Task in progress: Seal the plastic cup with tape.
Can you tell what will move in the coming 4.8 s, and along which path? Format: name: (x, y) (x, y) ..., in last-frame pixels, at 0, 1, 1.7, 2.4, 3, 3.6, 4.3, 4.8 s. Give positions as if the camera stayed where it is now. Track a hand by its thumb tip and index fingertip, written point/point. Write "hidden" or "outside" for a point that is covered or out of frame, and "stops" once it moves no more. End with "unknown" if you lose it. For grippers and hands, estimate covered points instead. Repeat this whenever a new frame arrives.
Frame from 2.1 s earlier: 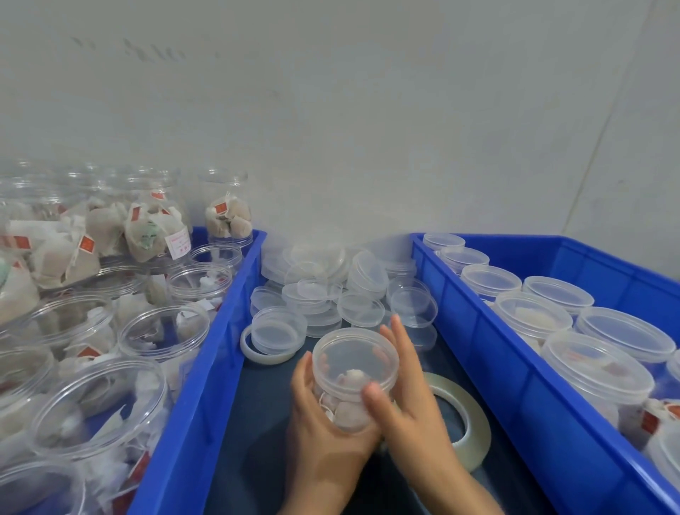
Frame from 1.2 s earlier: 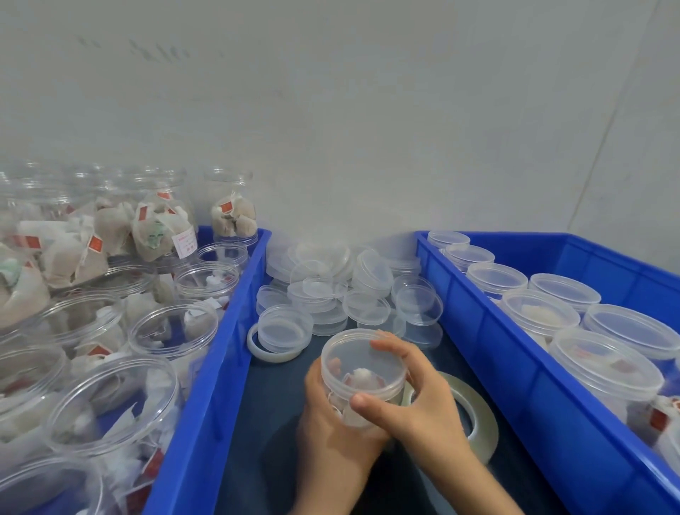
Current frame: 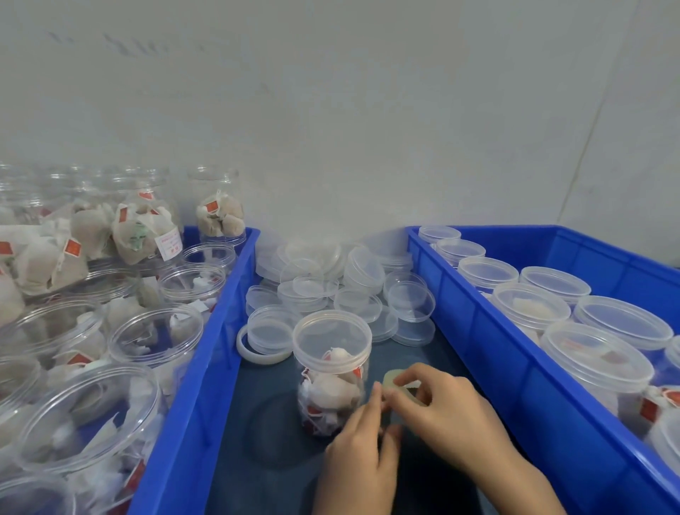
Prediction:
clear lidded plastic cup of tea bags: (331, 376) (331, 376) (331, 376) (331, 376) (331, 376) (331, 376) (318, 373) (317, 370)
roll of clear yellowish tape: (416, 395) (409, 401) (405, 400) (413, 408) (421, 364) (415, 366) (409, 367) (403, 369)
left hand: (395, 415)/(376, 362) (391, 419)/(390, 429) (400, 436)/(401, 433) (322, 382)/(315, 381) (280, 370)/(277, 371) (279, 363)/(276, 368) (313, 384)/(284, 365) (329, 395)/(283, 365)
right hand: (386, 383)/(392, 385) (380, 379)/(382, 388) (384, 379)/(381, 391) (405, 373)/(390, 353) (400, 360)/(425, 330) (402, 358)/(423, 334) (400, 362)/(411, 359) (396, 365)/(404, 367)

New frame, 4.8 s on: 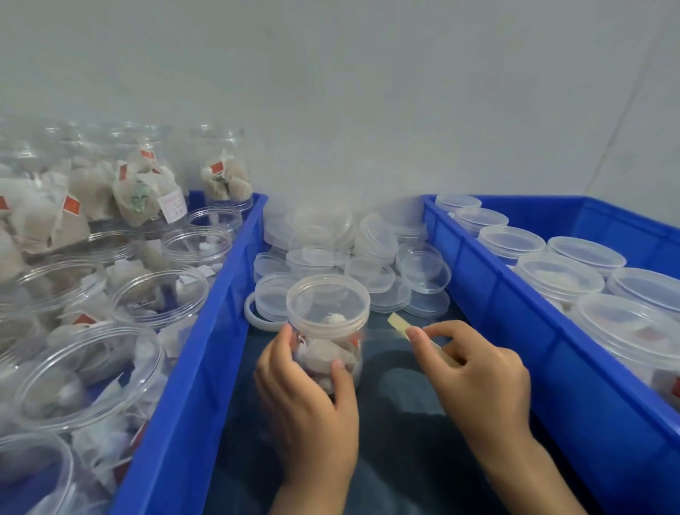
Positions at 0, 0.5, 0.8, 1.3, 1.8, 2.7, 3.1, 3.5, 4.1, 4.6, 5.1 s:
clear lidded plastic cup of tea bags: (327, 337) (328, 338) (328, 337) (320, 348) (375, 375) (376, 373) (400, 375) (368, 357) (324, 357) (362, 402) (383, 404)
roll of clear yellowish tape: (419, 338) (418, 338) (418, 339) (412, 341) (449, 327) (446, 328) (448, 325) (423, 338) (406, 344) (427, 327) (419, 333)
left hand: (339, 363)/(292, 331) (341, 368)/(298, 333) (342, 361)/(295, 331) (364, 353)/(284, 316) (412, 388)/(345, 322) (402, 387)/(345, 318) (419, 404)/(390, 324) (420, 387)/(328, 311) (372, 352)/(290, 296) (386, 369)/(344, 306) (407, 390)/(364, 317)
right hand: (412, 333)/(420, 336) (411, 334)/(418, 341) (409, 336)/(416, 341) (388, 357)/(408, 315) (447, 327)/(459, 335) (445, 324)/(452, 333) (439, 331)/(455, 341) (406, 343)/(427, 342) (400, 353)/(416, 356) (444, 335)/(450, 342) (439, 366)/(446, 367)

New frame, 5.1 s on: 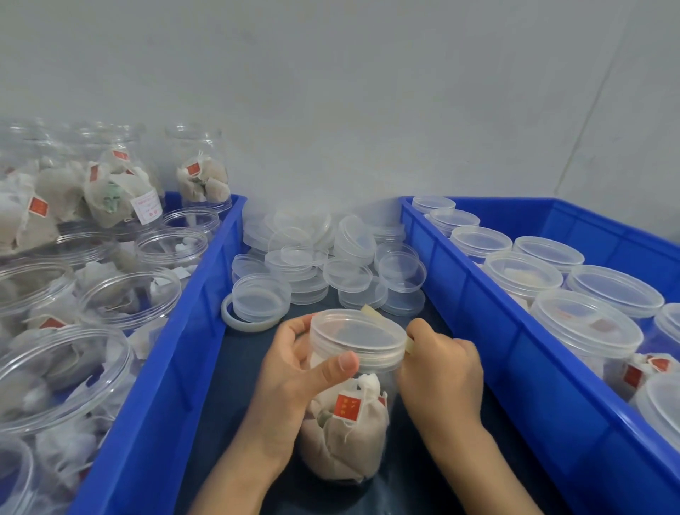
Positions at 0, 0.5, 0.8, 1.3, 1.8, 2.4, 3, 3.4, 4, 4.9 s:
clear lidded plastic cup of tea bags: (350, 396) (315, 376) (306, 374) (350, 408) (377, 411) (323, 377) (323, 378) (321, 376) (323, 375) (330, 354)
roll of clear yellowish tape: (391, 329) (374, 340) (364, 343) (415, 323) (394, 317) (377, 334) (396, 340) (406, 337) (400, 334) (369, 288)
left hand: (368, 381)/(336, 314) (284, 313)/(287, 304) (344, 328)/(284, 307) (383, 407)/(369, 333) (362, 381)/(344, 289) (362, 367)/(300, 295) (398, 348)/(367, 291) (396, 348)/(369, 296) (390, 341)/(362, 314) (348, 312)/(327, 292)
right hand: (410, 361)/(415, 361) (361, 354)/(373, 334) (354, 371)/(350, 331) (418, 336)/(417, 332) (391, 343)/(401, 342) (368, 367)/(354, 322) (381, 358)/(381, 318) (389, 342)/(382, 310) (376, 342)/(371, 312) (355, 278)/(363, 300)

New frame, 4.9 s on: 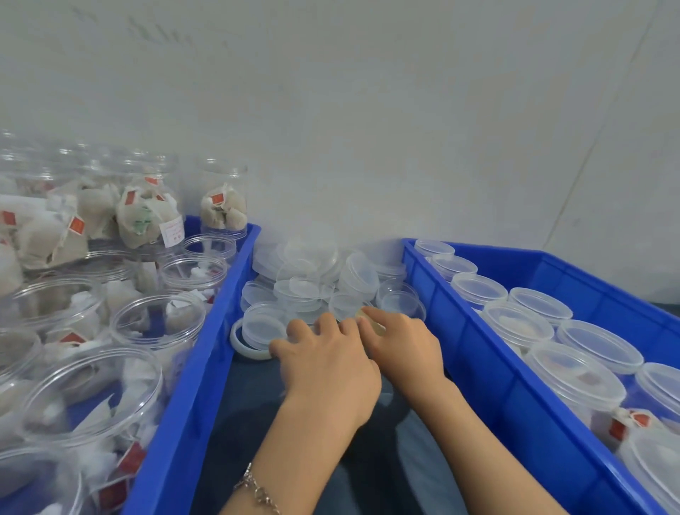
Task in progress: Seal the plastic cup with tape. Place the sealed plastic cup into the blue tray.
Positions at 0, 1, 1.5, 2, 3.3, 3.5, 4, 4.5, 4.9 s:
clear lidded plastic cup of tea bags: (335, 388) (339, 394) (333, 384) (536, 196) (507, 278) (504, 285) stops
roll of clear yellowish tape: (377, 327) (413, 398) (411, 409) stops
clear plastic cup of tea bags with white label: (148, 207) (148, 207) (148, 207) (148, 207) (148, 207) (148, 207) (148, 207) (151, 205) (191, 194)
left hand: (359, 349)/(339, 328) (331, 307)/(337, 277) (327, 366)/(320, 342) (559, 169)/(551, 163) (441, 251)/(431, 261) (357, 275)/(349, 267) (166, 260)/(171, 255) (161, 231)/(102, 193) (198, 211)/(149, 172)
right hand: (366, 316)/(370, 338) (362, 405)/(374, 386) (315, 409)/(377, 321) (530, 195)/(561, 116) (444, 231)/(450, 243) (346, 264)/(344, 254) (174, 262)/(187, 234) (166, 231)/(178, 201) (201, 210)/(213, 182)

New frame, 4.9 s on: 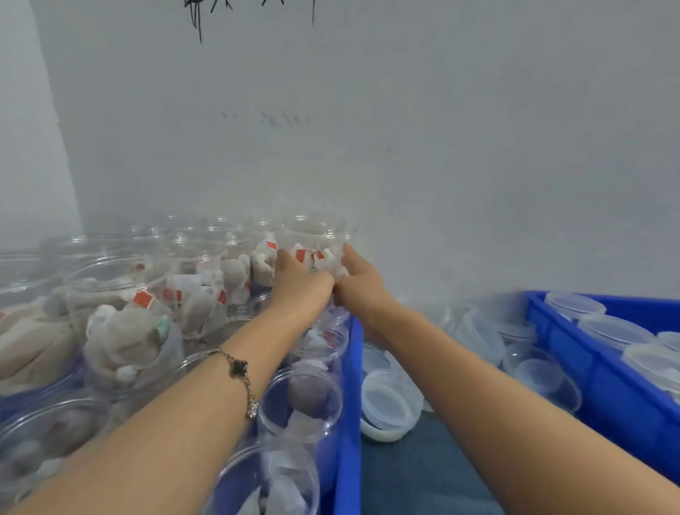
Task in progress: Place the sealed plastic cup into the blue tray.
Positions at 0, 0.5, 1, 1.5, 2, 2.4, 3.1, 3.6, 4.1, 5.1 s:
clear plastic cup of tea bags with white label: (313, 260) (449, 374) (460, 454) (481, 468) (520, 512) outside outside outside stops
translucent round plastic lid: hidden hidden (532, 432) (538, 410) (547, 463) (529, 477) (532, 483) (518, 476) (491, 462) (492, 465)
left hand: (324, 278)/(279, 243) (504, 379)/(414, 367) (528, 486)/(431, 450) (556, 514)/(449, 465) outside/(465, 429) outside/(457, 421) (482, 490)/(466, 435) (433, 458)/(458, 438) (425, 465)/(456, 443) (426, 463)/(455, 441)
right hand: (327, 278)/(334, 248) (474, 403)/(471, 366) (513, 449)/(503, 408) (502, 410)/(524, 398) (561, 512)/(619, 440) outside/(567, 441) outside/(565, 443) (582, 499)/(572, 445) (590, 482)/(586, 450) (616, 482)/(611, 467)

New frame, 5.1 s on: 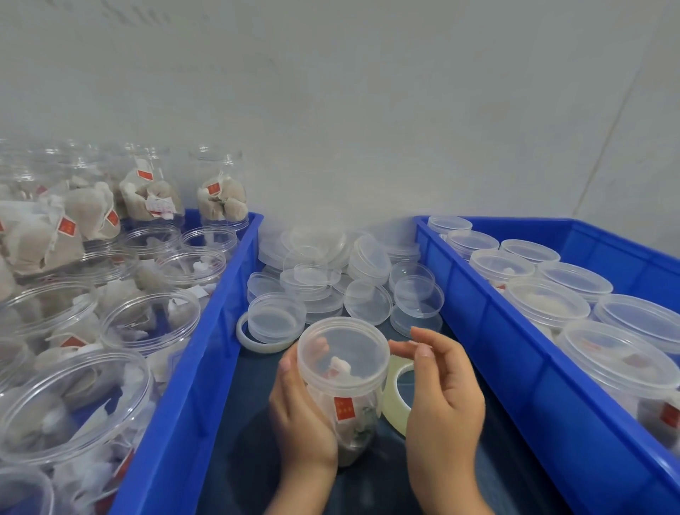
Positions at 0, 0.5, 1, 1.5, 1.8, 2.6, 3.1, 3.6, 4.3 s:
roll of clear yellowish tape: (425, 397) (425, 397) (425, 397) (429, 395) (426, 355) (415, 392) (445, 357) (429, 368) (411, 367)
left hand: (281, 357)/(313, 337) (291, 361)/(317, 346) (277, 357)/(309, 340) (302, 353)/(280, 321) (377, 375)/(336, 338) unknown
right hand: (416, 342)/(408, 329) (302, 403)/(348, 324) (316, 392)/(366, 318) (370, 432)/(389, 378) (408, 351)/(412, 337) (389, 380)/(398, 393) (447, 319)/(442, 303) (387, 407)/(420, 281) (392, 391)/(389, 310)

